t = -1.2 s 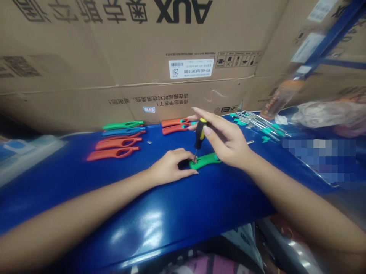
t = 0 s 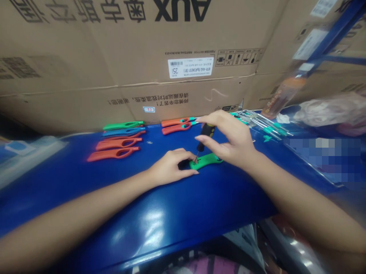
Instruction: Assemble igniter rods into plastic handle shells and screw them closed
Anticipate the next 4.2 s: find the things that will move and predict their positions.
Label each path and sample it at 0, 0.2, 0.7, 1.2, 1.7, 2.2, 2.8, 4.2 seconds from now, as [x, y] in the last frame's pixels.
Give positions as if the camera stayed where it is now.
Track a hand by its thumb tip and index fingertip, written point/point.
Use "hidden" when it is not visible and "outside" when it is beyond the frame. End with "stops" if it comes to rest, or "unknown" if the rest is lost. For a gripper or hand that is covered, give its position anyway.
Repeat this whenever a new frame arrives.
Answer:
right hand: [200, 138]/[194, 124] [203, 139]/[189, 123] [202, 135]/[189, 120] [199, 139]/[190, 123] [203, 140]/[185, 128] [199, 140]/[190, 125] [199, 141]/[192, 129] [202, 137]/[188, 126]

